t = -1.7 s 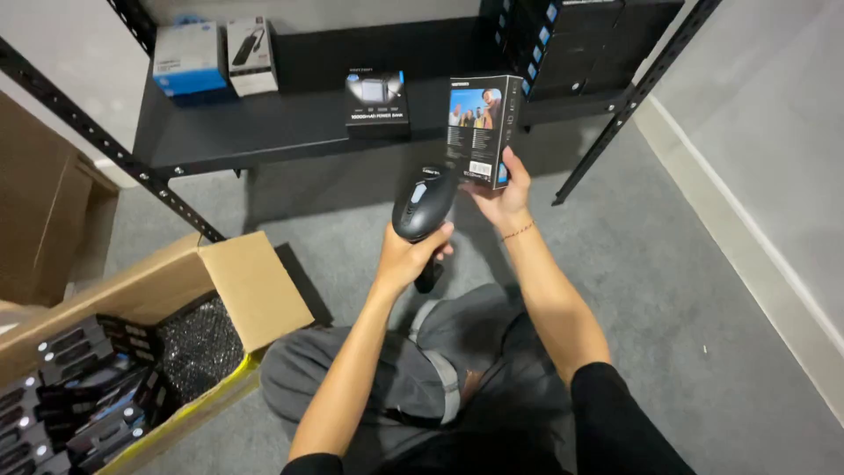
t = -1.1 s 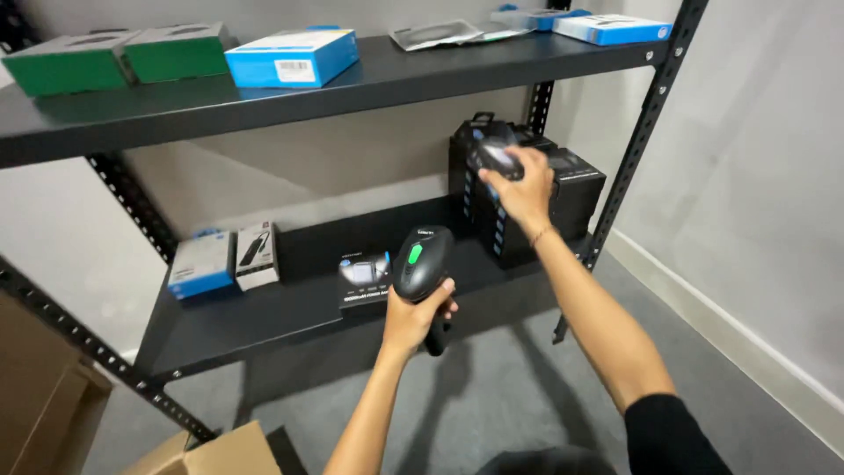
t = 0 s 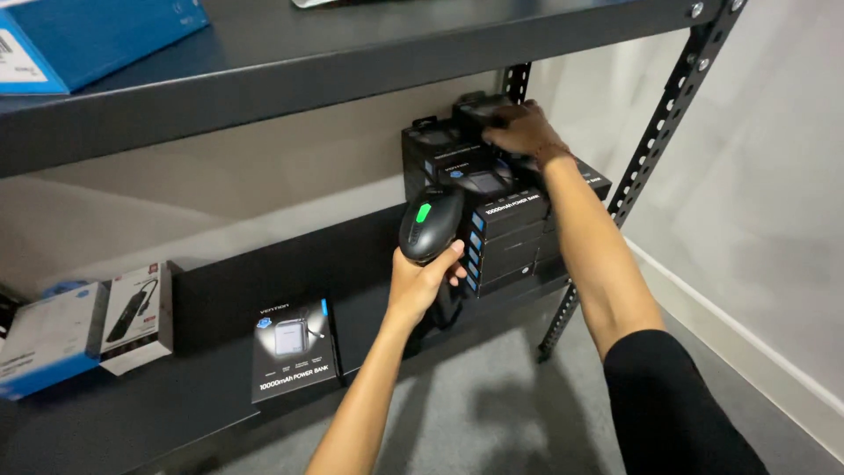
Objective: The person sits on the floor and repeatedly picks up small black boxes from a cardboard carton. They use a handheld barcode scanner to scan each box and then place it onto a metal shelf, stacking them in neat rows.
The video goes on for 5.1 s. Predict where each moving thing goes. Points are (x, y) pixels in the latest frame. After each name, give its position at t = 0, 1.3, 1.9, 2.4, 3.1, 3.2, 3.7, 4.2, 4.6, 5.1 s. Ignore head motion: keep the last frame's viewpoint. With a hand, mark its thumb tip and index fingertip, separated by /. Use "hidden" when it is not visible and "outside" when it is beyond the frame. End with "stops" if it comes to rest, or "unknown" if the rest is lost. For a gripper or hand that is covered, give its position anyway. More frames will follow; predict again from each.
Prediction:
black handheld barcode scanner: (431, 226) (417, 240) (395, 252) (242, 446) outside outside outside outside outside outside
black power bank box: (294, 348) (294, 348) (294, 348) (299, 332) (304, 333) (324, 349) (381, 412) (384, 413) (386, 386) (382, 384)
left hand: (465, 245)/(463, 254) (447, 259)/(444, 268) (429, 271)/(427, 280) (290, 460)/(287, 471) outside outside outside outside outside outside
right hand: (481, 131)/(496, 117) (481, 143)/(510, 106) (463, 126)/(501, 95) (318, 336)/(324, 324) (278, 388)/(328, 300) (290, 430)/(352, 320) (383, 422)/(392, 362) (388, 458)/(389, 432) (430, 401)/(385, 371) (429, 391)/(371, 370)

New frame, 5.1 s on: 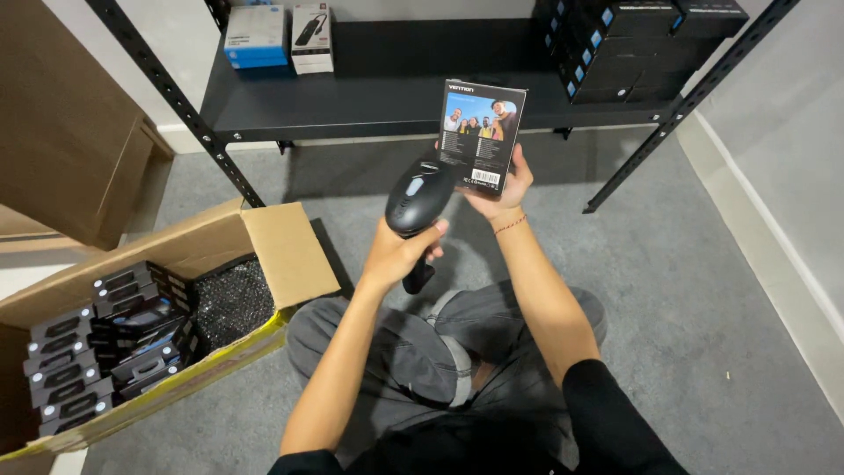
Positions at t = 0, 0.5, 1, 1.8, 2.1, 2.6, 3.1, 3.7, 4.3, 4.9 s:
black handheld barcode scanner: (419, 198) (439, 213) (440, 216) (513, 117) (562, 71) (596, 16) (586, 56) (578, 66) (576, 47) (577, 49)
black power bank box: (479, 139) (478, 136) (478, 139) (600, 80) outside outside outside stops
left hand: (446, 224)/(440, 232) (459, 242)/(455, 250) (461, 248)/(459, 244) (543, 144)/(536, 141) (590, 105)/(578, 112) (623, 44)/(615, 57) (607, 84)/(599, 93) (598, 95)/(588, 104) (599, 73)/(592, 84) (599, 77)/(591, 85)
right hand: (517, 144)/(476, 122) (512, 141)/(475, 122) (512, 149)/(482, 121) (579, 133)/(621, 86) (662, 51)/outside outside outside (672, 8)/outside (671, 8)/outside (671, 12)/outside

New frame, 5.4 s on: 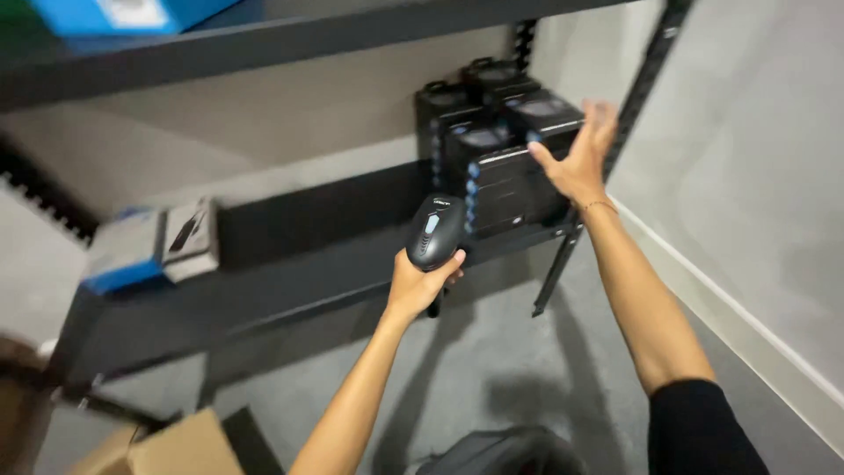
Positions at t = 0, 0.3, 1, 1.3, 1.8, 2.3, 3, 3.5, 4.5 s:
black handheld barcode scanner: (435, 234) (313, 350) outside outside outside outside (245, 462) (319, 355) (285, 382)
black power bank box: hidden hidden outside outside outside outside (351, 400) (369, 263) (360, 238)
black power bank box: hidden hidden outside outside outside outside (340, 358) (364, 224) (342, 208)
left hand: (463, 256)/(458, 264) (351, 367)/(344, 378) outside outside outside outside outside/(279, 462) (359, 369)/(350, 363) (322, 396)/(317, 403)
right hand: (530, 146)/(585, 103) (436, 240)/(450, 200) outside outside outside outside (352, 409)/(361, 364) (370, 271)/(386, 228) (318, 273)/(398, 222)

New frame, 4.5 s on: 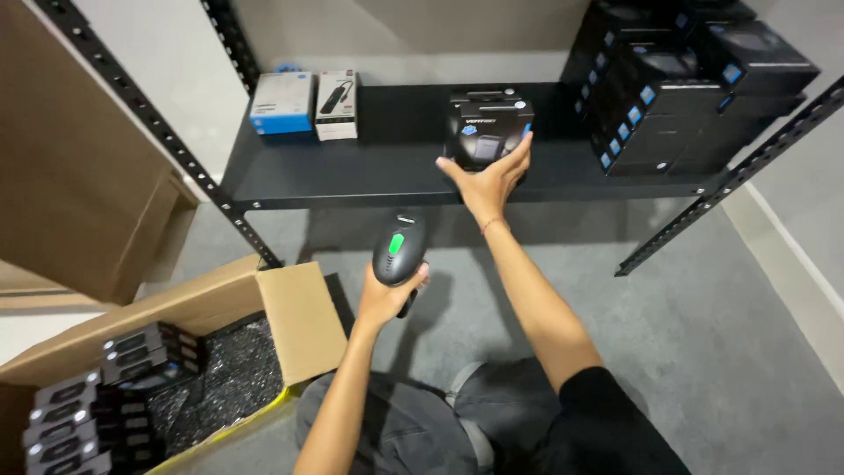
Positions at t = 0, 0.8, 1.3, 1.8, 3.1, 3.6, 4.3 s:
black handheld barcode scanner: (400, 248) (438, 311) (480, 333) (481, 341) (554, 137) (553, 119) (555, 132)
black power bank box: (491, 140) (521, 255) (517, 243) (513, 246) (693, 19) outside outside
black power bank box: (484, 104) (476, 141) stops
left hand: (428, 268)/(421, 274) (469, 336)/(462, 340) (501, 366)/(494, 377) (502, 374)/(494, 389) (583, 166)/(576, 178) (578, 142)/(571, 151) (575, 155)/(563, 171)
right hand: (439, 165)/(530, 134) (564, 273)/(513, 238) (556, 259)/(520, 228) (555, 264)/(511, 233) (654, 64)/(705, 32) (620, 23)/(648, 21) (620, 19)/(651, 4)

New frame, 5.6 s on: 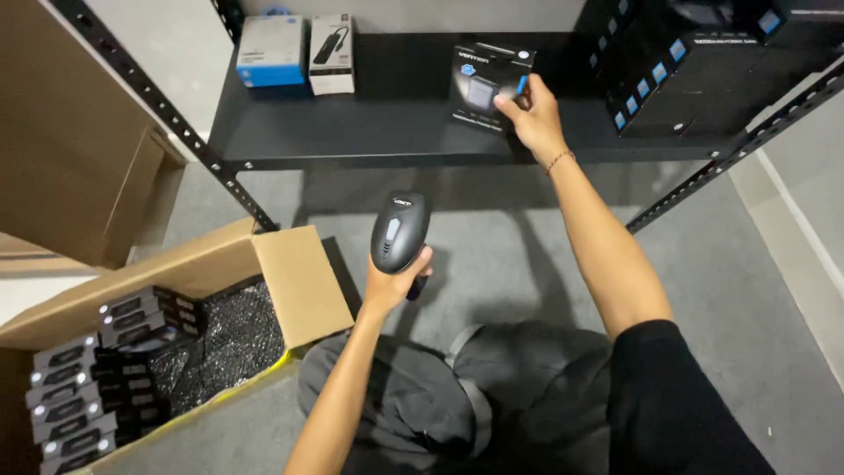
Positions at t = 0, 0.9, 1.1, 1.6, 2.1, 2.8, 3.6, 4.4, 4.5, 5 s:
black handheld barcode scanner: (400, 232) (415, 279) (414, 287) (417, 280) (438, 289) (453, 272) (458, 269) (548, 133) (548, 125) (530, 150)
black power bank box: (488, 87) (490, 247) (472, 254) (511, 245) (500, 235) (509, 188) (506, 218) (727, 8) (715, 7) (704, 3)
left hand: (429, 251)/(423, 256) (443, 297)/(435, 274) (452, 306)/(448, 284) (447, 304)/(444, 293) (469, 316)/(462, 318) (479, 297)/(473, 306) (483, 301)/(472, 279) (578, 165)/(572, 172) (579, 157)/(572, 164) (558, 176)/(554, 183)
right hand: (497, 100)/(515, 97) (501, 246)/(511, 222) (484, 269)/(498, 227) (556, 259)/(497, 221) (541, 239)/(500, 210) (548, 194)/(519, 173) (544, 245)/(511, 212) (683, 42)/(725, 13) (676, 33)/(712, 8) (653, 41)/(694, 4)

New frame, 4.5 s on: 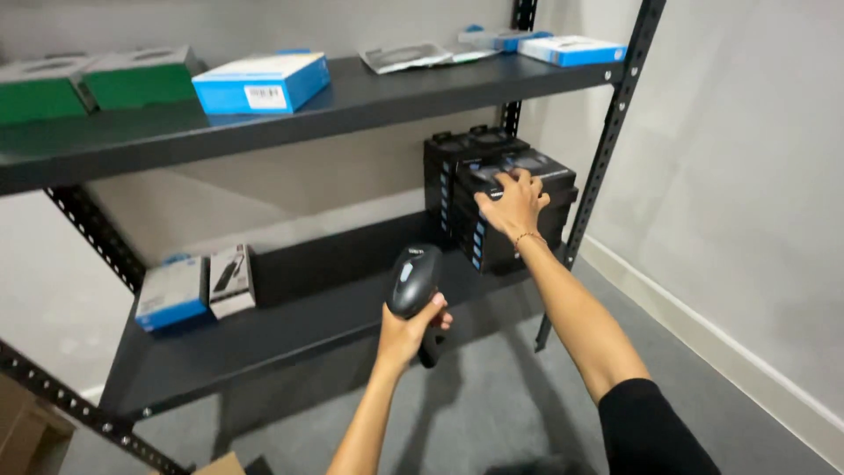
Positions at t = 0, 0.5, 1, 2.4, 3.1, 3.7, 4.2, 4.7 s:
black handheld barcode scanner: (413, 281) (412, 300) (414, 307) (307, 398) outside outside outside outside
left hand: (443, 297)/(443, 303) (440, 314)/(441, 320) (441, 322)/(439, 329) (347, 402)/(339, 409) outside outside outside outside
right hand: (479, 198)/(493, 179) (467, 206)/(482, 180) (464, 200)/(483, 178) (363, 312)/(367, 295) outside outside outside outside

